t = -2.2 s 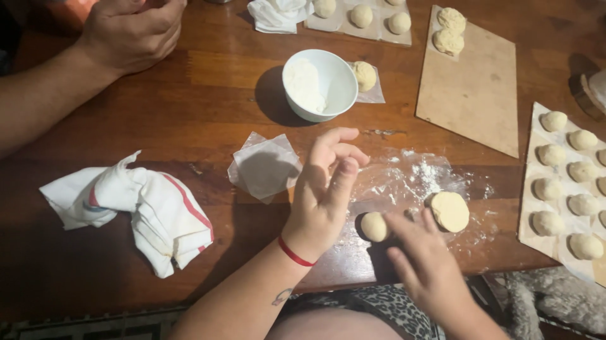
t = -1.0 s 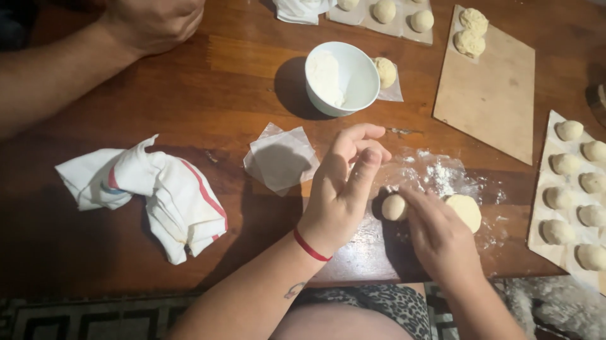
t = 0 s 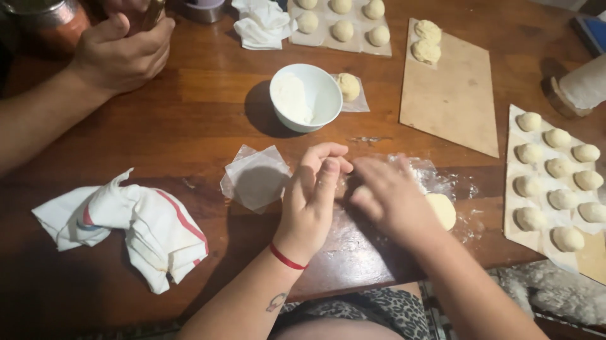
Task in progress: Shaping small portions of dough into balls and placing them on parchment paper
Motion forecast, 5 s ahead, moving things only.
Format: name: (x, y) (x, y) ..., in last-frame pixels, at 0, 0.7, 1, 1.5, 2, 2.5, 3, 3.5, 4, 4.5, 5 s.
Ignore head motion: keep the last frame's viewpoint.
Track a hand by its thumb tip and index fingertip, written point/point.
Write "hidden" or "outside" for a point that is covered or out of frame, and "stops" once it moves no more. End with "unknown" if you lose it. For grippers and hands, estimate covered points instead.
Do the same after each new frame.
smooth round dough ball: (373, 205) (385, 226) (386, 229) (387, 233) (389, 237) (371, 231) (370, 225) (365, 226) (356, 230) (362, 237) (376, 242)
left hand: (329, 162)/(341, 151) (336, 166)/(349, 158) (333, 164)/(345, 157) (343, 167)/(353, 162) (355, 174)/(363, 170) (356, 175)/(366, 172) (359, 175)/(366, 173) (360, 175)/(369, 174) (358, 175)/(370, 174) (307, 166)/(310, 165) (362, 180)/(370, 181)
right hand: (352, 197)/(353, 163) (390, 242)/(386, 214) (376, 205)/(375, 173) (351, 227)/(352, 191) (403, 260)/(417, 223) (380, 250)/(386, 218) (383, 245)/(385, 215) (374, 244)/(379, 213) (370, 247)/(371, 219) (403, 249)/(393, 228) (402, 251)/(396, 227)

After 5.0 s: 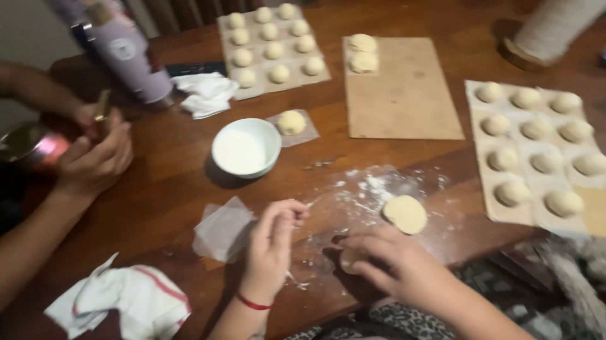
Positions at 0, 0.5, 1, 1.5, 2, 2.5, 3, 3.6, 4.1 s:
thick rough dough portion: (364, 62) (364, 62) (359, 58) (352, 83) (322, 200) (338, 206) (355, 199) (339, 188) (339, 188)
small parchment paper square: (364, 72) (364, 72) (353, 64) (336, 83) (308, 189) (309, 214) (297, 216) (248, 294) (235, 298)
left hand: (288, 213)/(304, 210) (313, 229)/(324, 227) (338, 235)/(340, 232) (312, 219)/(318, 214) (296, 209)/(296, 210) (292, 212)/(295, 218) (271, 211)/(274, 223) (226, 295)/(237, 303) outside
right hand: (354, 268)/(345, 245) (353, 140)/(350, 130) (369, 67)/(355, 58) (336, 85)/(344, 81) (323, 223)/(325, 194) (346, 220)/(335, 198) (354, 205)/(353, 189) (339, 282)/(337, 276) outside/(244, 324)

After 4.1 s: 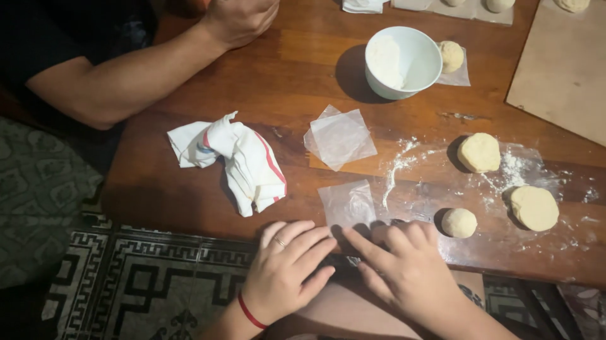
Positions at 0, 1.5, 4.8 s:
small parchment paper square: (347, 206) (350, 206) outside
left hand: (333, 265)/(335, 242) (338, 253)/(336, 236) (310, 207)/(297, 181)
right hand: (358, 266)/(346, 232) (462, 204)/(457, 169) outside

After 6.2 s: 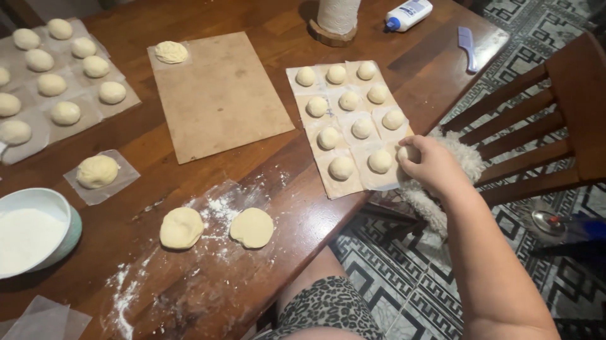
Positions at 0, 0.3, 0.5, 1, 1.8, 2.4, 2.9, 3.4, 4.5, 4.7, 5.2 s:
flat dough disc: (252, 228) (252, 228) (252, 228) (222, 228) (200, 297) (188, 277) (193, 276) (170, 291) (183, 291) (186, 277) (163, 297)
right hand: (400, 163)/(400, 145) (372, 177)/(369, 152) (293, 247)/(267, 221) (225, 254)/(217, 246) (220, 272)/(209, 261) (205, 287)/(200, 268) (199, 281)/(196, 254) (182, 312)/(175, 300) (197, 301)/(189, 280) (200, 303)/(197, 280) outside/(156, 322)

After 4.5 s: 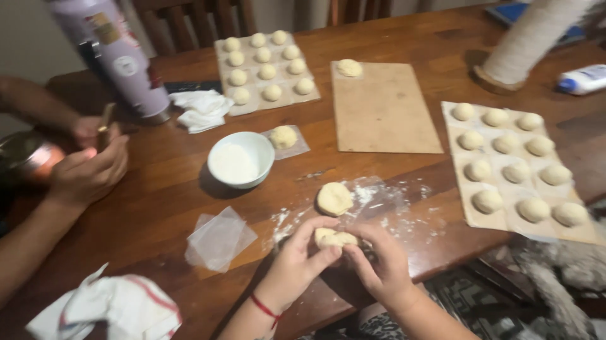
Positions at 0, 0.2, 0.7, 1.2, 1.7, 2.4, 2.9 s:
flat dough disc: (334, 239) (335, 231) (318, 236) (321, 238) (333, 230) (318, 242) (318, 243)
left hand: (338, 249)/(336, 225) (328, 242)/(321, 225) (324, 242)/(331, 223) (322, 240)/(330, 230) (330, 242)/(325, 218) (321, 240)/(327, 221) (325, 242)/(334, 221)
right hand: (349, 248)/(347, 230) (347, 252)/(352, 233) (331, 268)/(331, 244) (334, 267)/(344, 242) (344, 251)/(346, 229) (330, 263)/(331, 244) (334, 269)/(327, 242)

